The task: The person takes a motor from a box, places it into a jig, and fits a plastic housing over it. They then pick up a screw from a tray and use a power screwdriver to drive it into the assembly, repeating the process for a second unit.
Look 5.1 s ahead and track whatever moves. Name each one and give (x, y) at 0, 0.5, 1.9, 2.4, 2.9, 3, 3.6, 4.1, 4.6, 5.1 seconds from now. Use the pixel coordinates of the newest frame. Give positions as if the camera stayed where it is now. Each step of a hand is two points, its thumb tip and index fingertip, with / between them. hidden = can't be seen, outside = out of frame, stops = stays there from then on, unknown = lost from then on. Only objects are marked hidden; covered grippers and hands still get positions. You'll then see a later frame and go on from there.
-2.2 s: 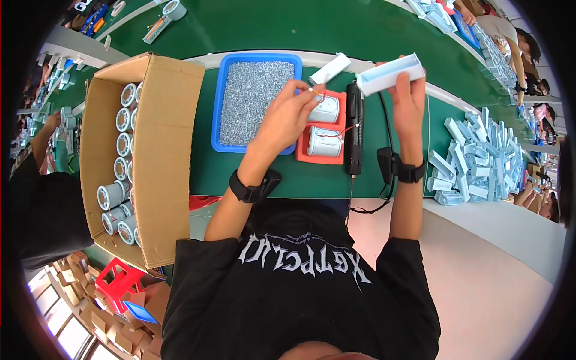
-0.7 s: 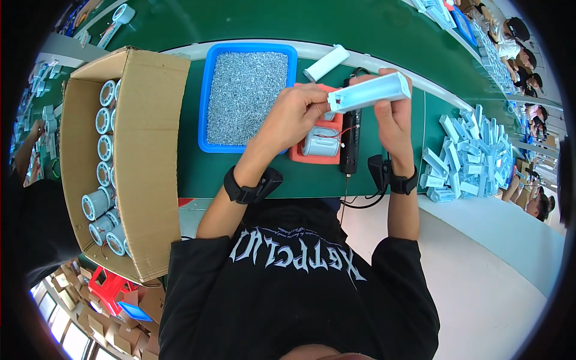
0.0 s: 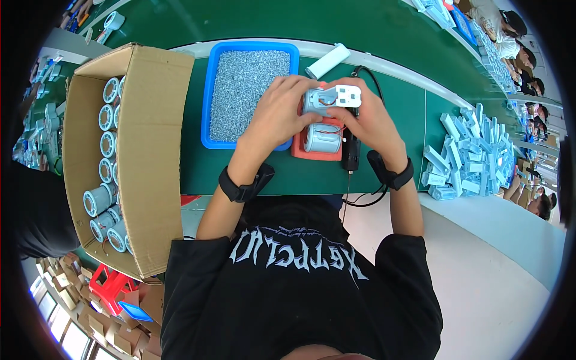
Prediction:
light blue plastic handle housing: (340, 96) (329, 90) (338, 90) stops
light blue plastic handle housing: (328, 61) (328, 61) (324, 65) (427, 115) (375, 145) (369, 151) (361, 147) (346, 132) (324, 134) (318, 139)
left hand: (317, 115)/(318, 86) (316, 116)/(313, 88) (321, 141)/(322, 121) (320, 140)/(334, 132) (322, 132)/(334, 125) (325, 133)/(334, 128) (325, 138)/(332, 127) (321, 148)/(321, 118) (316, 150)/(314, 123) (318, 151)/(312, 122)
right hand: (331, 109)/(339, 82) (329, 107)/(334, 79) (337, 59)/(325, 50) (406, 114)/(409, 86) (352, 154)/(378, 118) (350, 156)/(377, 123) (338, 149)/(364, 124) (333, 142)/(335, 122) (330, 141)/(331, 118) (327, 145)/(329, 123)

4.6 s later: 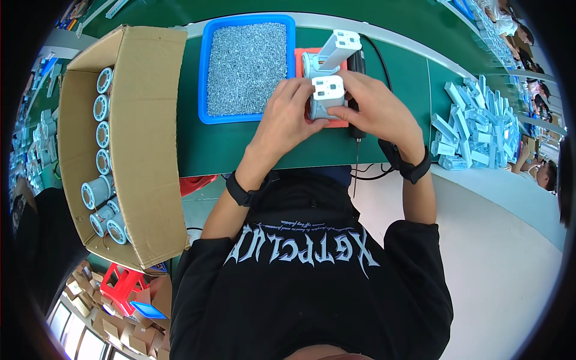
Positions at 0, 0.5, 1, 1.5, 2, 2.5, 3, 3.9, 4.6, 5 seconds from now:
light blue plastic handle housing: (328, 93) (322, 98) (327, 93) (345, 96) stops
black power screwdriver: (357, 76) (357, 76) (357, 76) (357, 76) (403, 83) (538, 139) (525, 132) (492, 118) (453, 109) (457, 110)
left hand: (321, 119)/(316, 90) (322, 120)/(314, 90) (321, 120)/(312, 88) (305, 106)/(298, 82) (262, 90)/(260, 86) (290, 96)/(292, 90) (331, 107)/(332, 101) (315, 101)/(319, 90) (275, 92)/(275, 91) (316, 106)/(319, 100)
right hand: (334, 107)/(334, 82) (332, 112)/(332, 87) (328, 108)/(328, 87) (354, 103)/(358, 78) (399, 83)/(393, 73) unknown

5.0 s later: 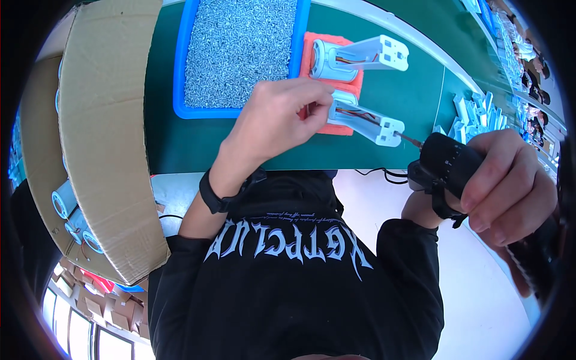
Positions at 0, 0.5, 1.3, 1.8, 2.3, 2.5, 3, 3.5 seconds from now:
black power screwdriver: (491, 202) (515, 185) (510, 186) (495, 189) (491, 184) (493, 172) (525, 186) (523, 181)
left hand: (319, 108)/(325, 101) (332, 110)/(340, 105) (314, 99)/(320, 85) (271, 89)/(270, 85) (272, 85)/(269, 88) (283, 84)/(281, 83) (323, 106)/(330, 97) (328, 114)/(335, 102)
right hand: (497, 290)/(496, 236) (535, 275)/(544, 235) (520, 284)/(522, 231) (506, 296)/(510, 231) (501, 296)/(501, 222) (510, 284)/(506, 213) unknown

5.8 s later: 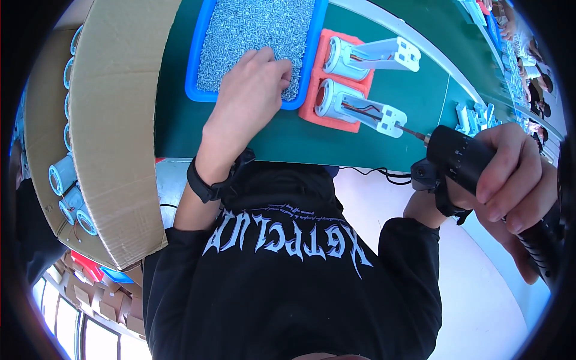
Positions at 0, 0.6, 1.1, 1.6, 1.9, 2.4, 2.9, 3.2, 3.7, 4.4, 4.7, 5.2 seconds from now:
black power screwdriver: (497, 192) (488, 203) (520, 231) (552, 190) (537, 158) (529, 150) (519, 142) (512, 137) (531, 141) (528, 145) (527, 147) (516, 126)
left hand: (280, 82)/(283, 76) (322, 89)/(325, 83) (332, 99)/(335, 95) (357, 61)/(359, 52) (360, 65)/(365, 58) (360, 67)/(367, 58) (291, 66)/(289, 63) (310, 50)/(312, 48) (344, 61)/(355, 55) (352, 67)/(363, 61) (348, 63)/(362, 58) (286, 69)/(286, 68)
right hand: (507, 278)/(508, 222) (500, 277)/(504, 236) unknown

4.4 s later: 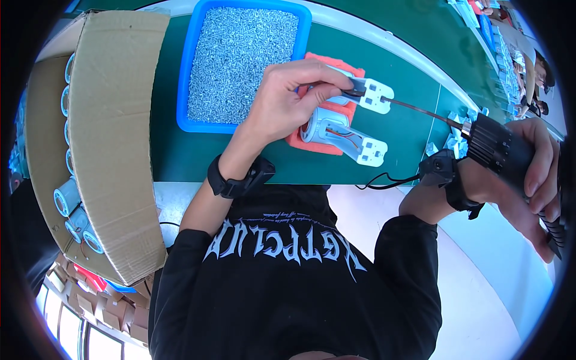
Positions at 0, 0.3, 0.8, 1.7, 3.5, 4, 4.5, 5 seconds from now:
black power screwdriver: (514, 168) (513, 169) (500, 156) (506, 130) (498, 156) (538, 144) (555, 138) (372, 77)
left hand: (334, 92)/(345, 86) (330, 88)/(344, 83) (273, 93)/(272, 92) (332, 76)/(338, 69) (332, 96)/(344, 74) (334, 97)/(338, 80) (323, 82)/(323, 65) (328, 132)/(334, 102)

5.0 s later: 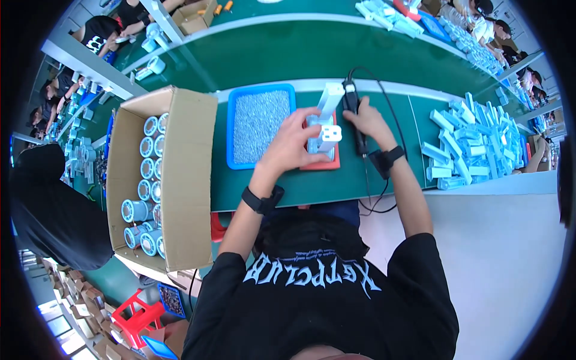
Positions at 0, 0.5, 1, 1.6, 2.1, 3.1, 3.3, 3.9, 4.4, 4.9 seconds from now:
light blue plastic handle housing: (329, 100) (308, 100) outside (318, 10) (314, 5) (314, 5) (314, 5) hidden hidden hidden
light blue plastic handle housing: (328, 138) (308, 121) outside (317, 16) (313, 12) (313, 12) (313, 12) hidden hidden hidden
light blue cylindrical motor with wires: (320, 121) (318, 123) outside (294, 3) (296, 2) (296, 2) (296, 2) hidden hidden hidden
light blue cylindrical motor with wires: (320, 149) (316, 147) (300, 23) (289, 12) (295, 10) (295, 10) (295, 10) hidden hidden hidden
light blue cylindrical motor with wires: hidden hidden hidden hidden hidden (136, 228) (138, 226) (152, 307) (324, 172) (312, 155)
light blue cylindrical motor with wires: hidden hidden hidden hidden hidden (129, 223) (139, 212) (102, 173) (403, 93) (338, 106)
left hand: (325, 155)/(320, 133) (323, 144)/(317, 121) (306, 11)/outside (306, 13)/(308, 12) (331, 33)/(318, 20) (142, 242)/(131, 224) (141, 237)/(130, 218) (174, 314)/(124, 303) (322, 187)/(327, 160) (310, 170)/(312, 145)
right hand: (344, 111)/(362, 104) (333, 145)/(333, 131) (321, 169)/(332, 141) (321, 179)/(329, 149) (330, 169)/(334, 135) (133, 206)/(127, 193) (140, 211)/(133, 197) (125, 160)/(95, 146) (393, 111)/(410, 61) (336, 120)/(340, 92)

